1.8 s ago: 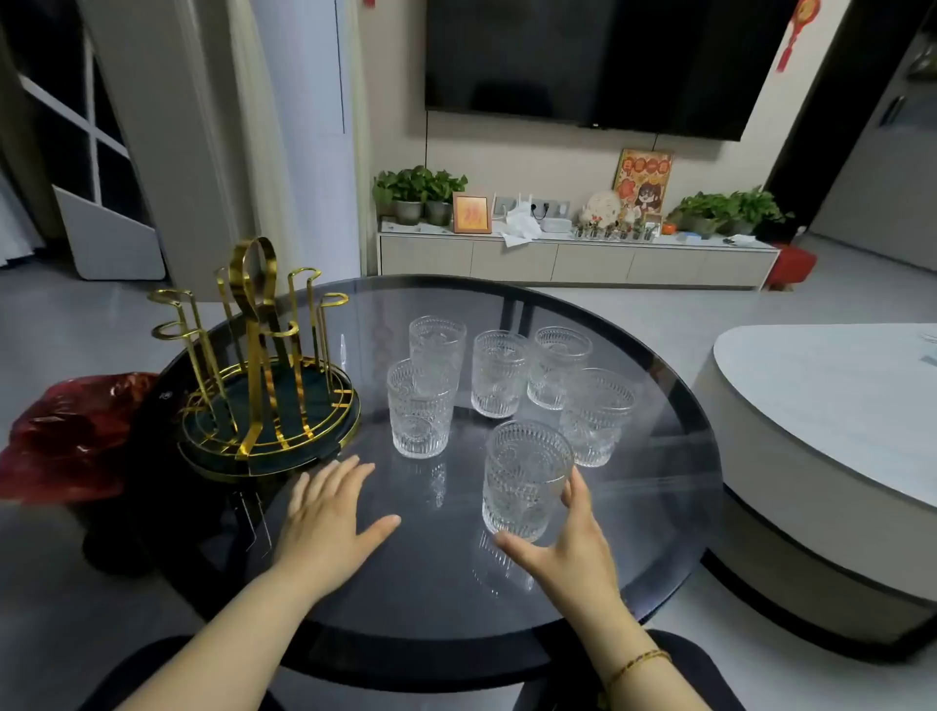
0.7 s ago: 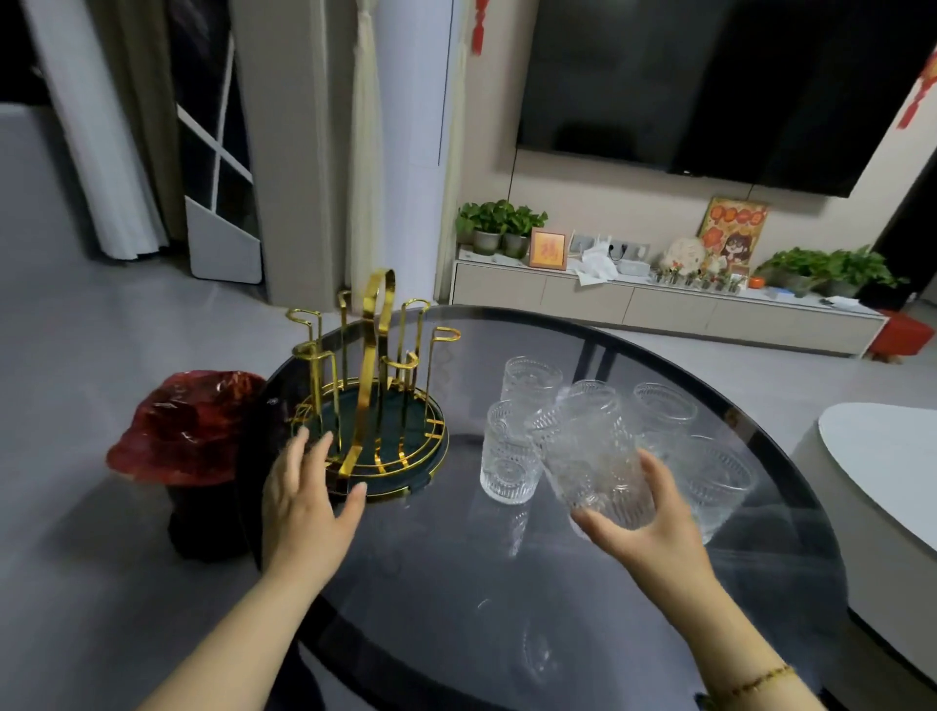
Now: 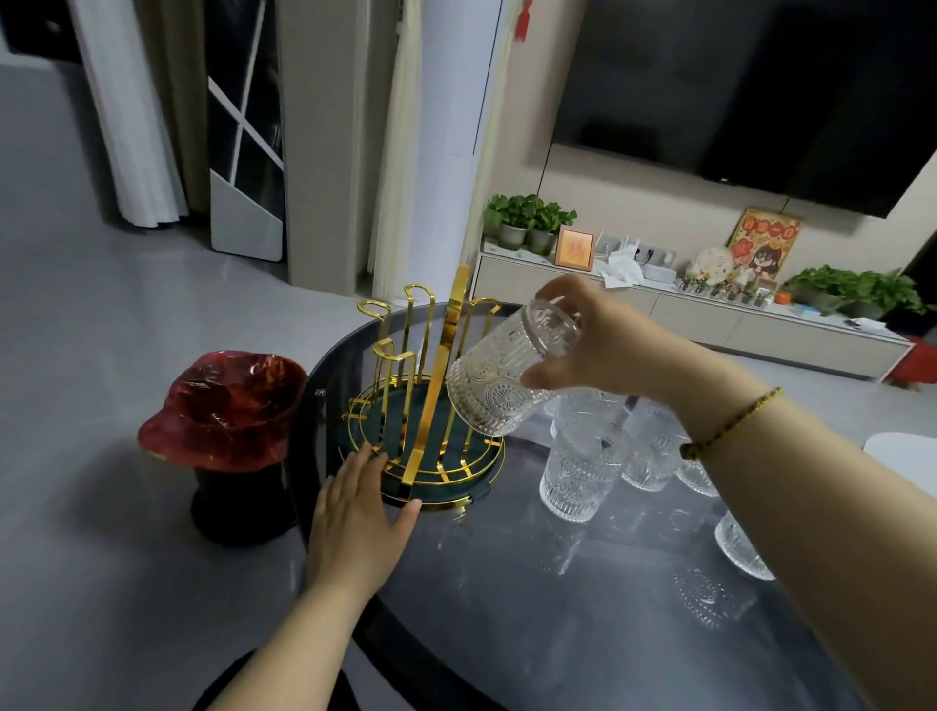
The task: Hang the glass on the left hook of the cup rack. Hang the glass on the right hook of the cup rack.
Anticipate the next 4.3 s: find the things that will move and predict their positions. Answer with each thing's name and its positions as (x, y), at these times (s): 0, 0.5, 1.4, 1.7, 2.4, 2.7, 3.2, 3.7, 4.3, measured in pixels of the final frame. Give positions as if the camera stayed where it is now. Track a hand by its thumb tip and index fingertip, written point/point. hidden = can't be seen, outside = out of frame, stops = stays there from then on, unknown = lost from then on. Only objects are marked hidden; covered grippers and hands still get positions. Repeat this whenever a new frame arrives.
ribbed clear glass: (509, 369) (479, 402) stops
ribbed clear glass: (581, 469) (581, 469) (581, 469) (581, 469) (580, 458) (584, 456) (658, 319) (579, 310) (513, 351)
left hand: (416, 483)/(376, 435) (416, 489)/(376, 437) (419, 492)/(387, 448) (439, 530)/(427, 519) (502, 569)/(485, 512) (494, 565)/(483, 513) (440, 492)/(378, 425) (419, 508)/(380, 430) (415, 491)/(380, 430)
right hand: (512, 379)/(528, 290) (467, 401)/(479, 331) (500, 401)/(516, 331) (638, 456)/(666, 429) (546, 487)/(607, 452) (551, 491)/(599, 449) (663, 361)/(678, 306) (580, 302)/(584, 243) (509, 358)/(497, 299)

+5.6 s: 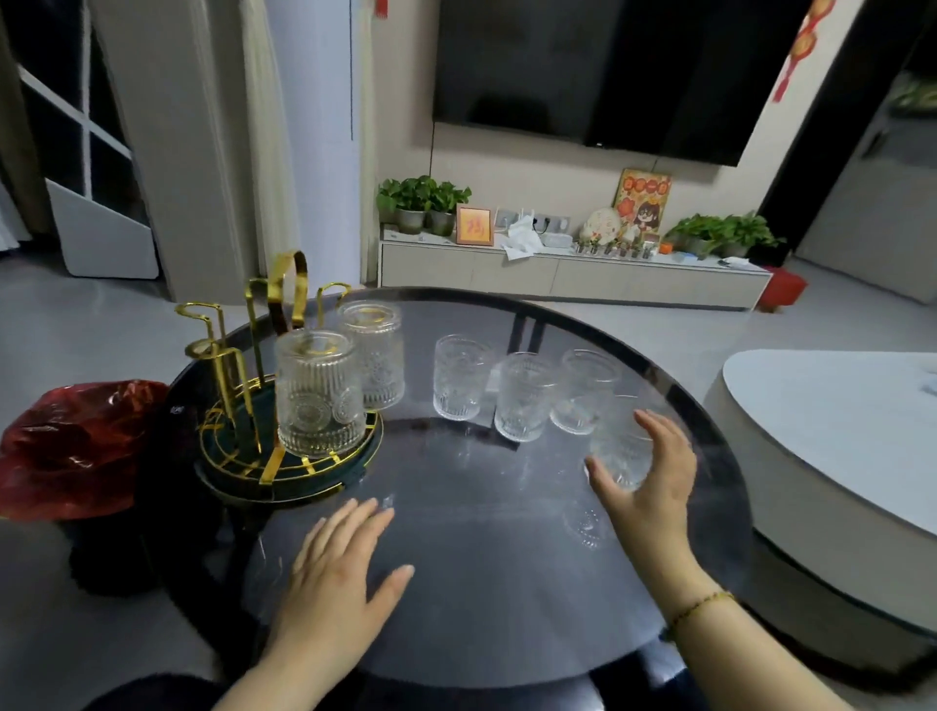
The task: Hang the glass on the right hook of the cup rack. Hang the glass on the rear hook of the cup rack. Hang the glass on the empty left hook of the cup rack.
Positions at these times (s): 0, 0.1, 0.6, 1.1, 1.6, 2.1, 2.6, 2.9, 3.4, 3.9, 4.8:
ribbed clear glass: (627, 440) (627, 440) (626, 439) (621, 426) (511, 256) (381, 226) (353, 263) (339, 294) stops
left hand: (410, 547)/(389, 485) (435, 543)/(414, 481) (440, 550)/(418, 494) (384, 508)/(381, 465) (263, 367)/(227, 320) (239, 348)/(243, 348) (238, 360)/(240, 348) (233, 359)/(244, 346) (225, 361)/(238, 345) (223, 360)/(234, 345) (429, 523)/(426, 483)
right hand: (583, 461)/(627, 414) (606, 493)/(671, 457) (587, 461)/(659, 449) (578, 457)/(636, 428) (493, 281)/(540, 253) (367, 222)/(397, 177) (330, 256)/(342, 210) (315, 294)/(322, 245) (317, 317)/(317, 267) (315, 305)/(324, 253) (531, 440)/(571, 414)

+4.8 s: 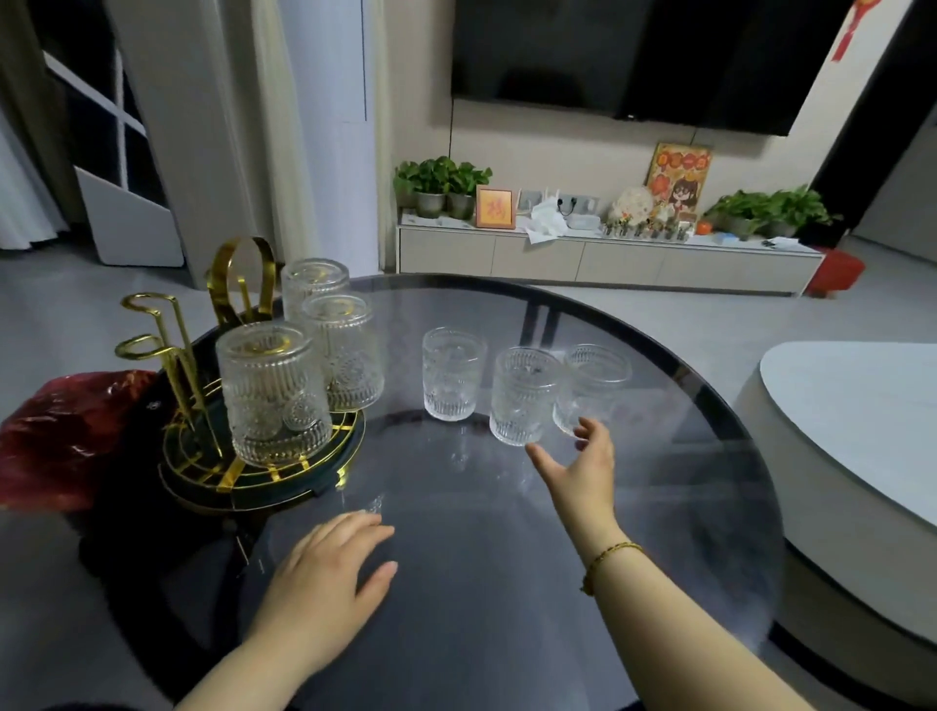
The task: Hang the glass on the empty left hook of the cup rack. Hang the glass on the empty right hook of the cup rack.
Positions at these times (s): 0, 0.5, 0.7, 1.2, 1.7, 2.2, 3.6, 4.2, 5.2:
ribbed clear glass: (524, 396) (523, 386) (521, 387) (513, 317) (326, 162) (176, 210) (205, 307) (224, 308) (224, 308)
left hand: (398, 541)/(399, 494) (398, 542)/(403, 502) (397, 543)/(402, 503) (327, 542)/(334, 505) (149, 516)/(169, 426) (215, 502)/(227, 484) (212, 500)/(221, 483) (309, 533)/(333, 558) (401, 520)/(368, 561)
right hand: (525, 447)/(573, 417) (485, 412)/(542, 398) (485, 416)/(541, 398) (486, 352)/(537, 310) (314, 155)/(377, 119) (160, 200)/(169, 148) (211, 311)/(197, 256) (409, 222)/(424, 188) (551, 400)/(608, 398)

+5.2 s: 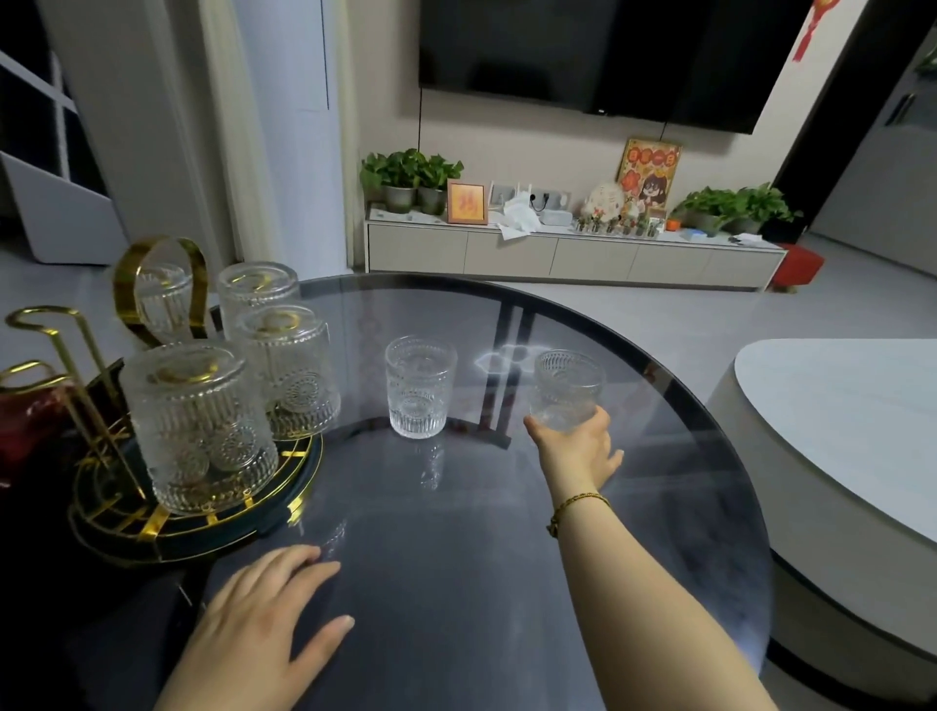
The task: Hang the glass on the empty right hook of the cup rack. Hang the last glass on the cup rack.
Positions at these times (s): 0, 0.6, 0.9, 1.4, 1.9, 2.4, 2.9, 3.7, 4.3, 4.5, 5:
ribbed clear glass: (565, 391) (519, 303) (370, 219) (23, 145) (21, 292) (62, 358) stops
ribbed clear glass: (419, 386) (419, 386) (419, 386) (419, 386) (419, 386) (419, 386) (419, 386) (419, 386) (421, 377) (419, 380) (396, 294)
left hand: (358, 574)/(324, 614) (321, 610)/(317, 573) (141, 556)/(98, 492) (165, 552)/(110, 478) (140, 552)/(99, 475) (180, 623)/(146, 541) (144, 548)/(103, 475) (270, 623)/(258, 539) (257, 633)/(260, 595) (271, 622)/(272, 565) (253, 614)/(246, 539)
right hand: (528, 413)/(589, 410) (492, 359)/(539, 293) (331, 294)/(397, 181) outside outside outside (0, 380)/(2, 279) (390, 344)/(449, 287) (385, 407)/(457, 378) (384, 409)/(443, 385) (370, 333)/(446, 299)

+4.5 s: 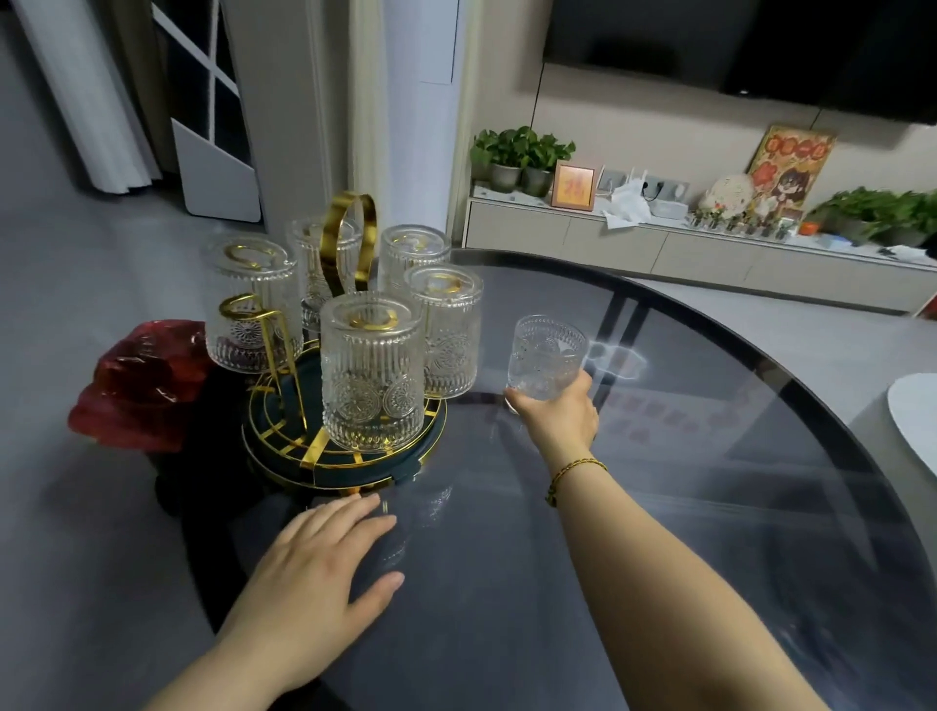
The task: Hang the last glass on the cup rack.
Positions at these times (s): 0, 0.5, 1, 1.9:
ribbed clear glass: (545, 362) (567, 270) (229, 164) (235, 349)
left hand: (414, 565)/(407, 513) (395, 554)/(389, 485) (309, 517)/(276, 431) (307, 515)/(281, 434)
right hand: (507, 385)/(564, 370) (541, 307)/(608, 281) (191, 170)/(287, 67) (206, 358)/(206, 250)

